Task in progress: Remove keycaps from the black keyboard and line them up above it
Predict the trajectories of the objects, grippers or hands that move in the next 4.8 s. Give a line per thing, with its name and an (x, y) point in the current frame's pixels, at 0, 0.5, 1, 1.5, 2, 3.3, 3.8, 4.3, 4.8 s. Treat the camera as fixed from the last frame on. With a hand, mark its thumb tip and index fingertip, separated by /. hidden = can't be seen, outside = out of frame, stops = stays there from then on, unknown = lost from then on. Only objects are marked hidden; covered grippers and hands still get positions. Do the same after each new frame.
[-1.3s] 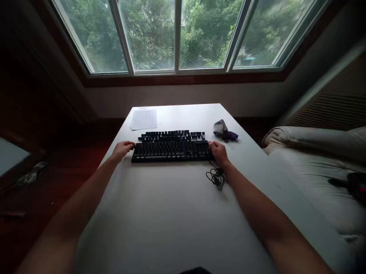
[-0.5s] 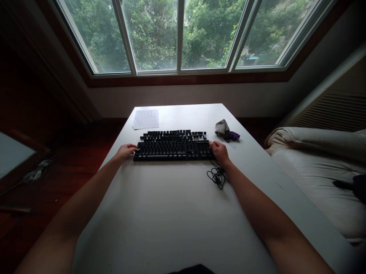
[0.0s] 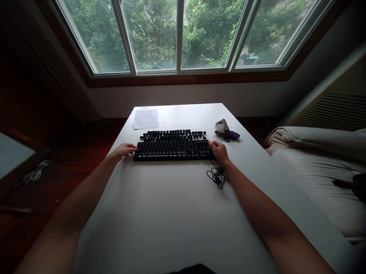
black keycap: hidden hidden (139, 150) (143, 138) stops
left hand: (138, 151)/(137, 150) (141, 150)/(136, 150) (141, 151)/(136, 153) (144, 141)/(144, 139) (146, 141)/(145, 140) (143, 149)/(145, 150) stops

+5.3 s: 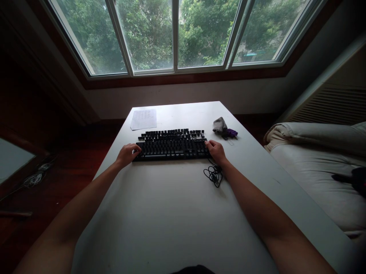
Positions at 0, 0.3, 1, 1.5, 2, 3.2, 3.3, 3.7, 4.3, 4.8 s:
black keycap: hidden hidden hidden (138, 144) (146, 139) stops
left hand: (140, 152)/(141, 152) (140, 154)/(143, 150) (144, 160)/(143, 148) (139, 147)/(141, 144) (146, 141)/(145, 140) (145, 150)/(146, 150) (145, 150)/(146, 150) (145, 151)/(145, 151) (143, 149)/(145, 148) (144, 153)/(146, 151)
right hand: (206, 142)/(209, 149) (207, 142)/(209, 149) (206, 142)/(208, 149) (196, 145)/(200, 151) stops

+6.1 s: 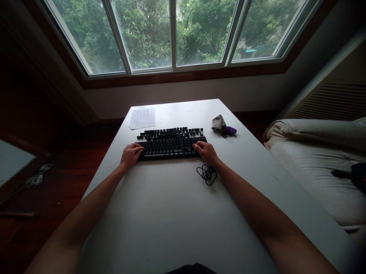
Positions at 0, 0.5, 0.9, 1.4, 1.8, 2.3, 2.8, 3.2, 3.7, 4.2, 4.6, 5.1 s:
left hand: (142, 150)/(144, 149) (142, 150)/(144, 149) (142, 151)/(145, 149) (143, 151)/(145, 150) (142, 151)/(143, 147) (138, 138)/(135, 145) (147, 141)/(141, 145) (146, 144)/(144, 149) (146, 146)/(147, 147) (147, 139)/(149, 138) stops

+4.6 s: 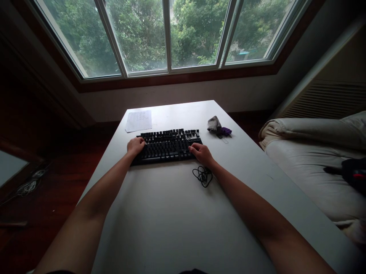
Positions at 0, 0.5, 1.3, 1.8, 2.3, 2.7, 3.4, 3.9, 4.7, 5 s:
left hand: (144, 142)/(144, 142) (146, 142)/(145, 141) (142, 153)/(147, 147) (140, 153)/(143, 151) (139, 152)/(141, 150) (140, 154)/(143, 152) (142, 155)/(144, 153) (141, 144)/(139, 150) (146, 146)/(142, 150) (145, 143)/(144, 145)

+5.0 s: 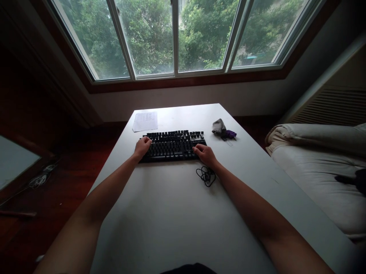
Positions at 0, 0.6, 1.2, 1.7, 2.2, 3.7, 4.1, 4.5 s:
left hand: (151, 142)/(150, 144) (153, 142)/(153, 141) (152, 142)/(151, 141) (150, 144)/(149, 143) (154, 151)/(152, 152) (142, 151)/(144, 152) stops
right hand: (194, 148)/(196, 154) (194, 148)/(196, 153) (194, 148)/(196, 153) (192, 149)/(195, 154) (171, 154)/(171, 153) (149, 152)/(150, 151) stops

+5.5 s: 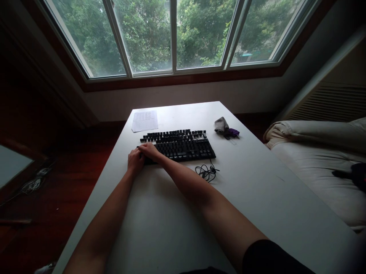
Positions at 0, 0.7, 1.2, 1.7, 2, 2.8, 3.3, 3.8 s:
black keycap: (138, 147) (157, 139) (155, 138) (155, 139) (154, 139) (154, 139) hidden hidden
right hand: (141, 149)/(145, 151) (159, 141)/(159, 139) (157, 142)/(157, 140) (156, 149)/(157, 149) (155, 153)/(157, 152) (155, 154)/(155, 152) (148, 144)/(154, 148) (146, 145)/(152, 149)

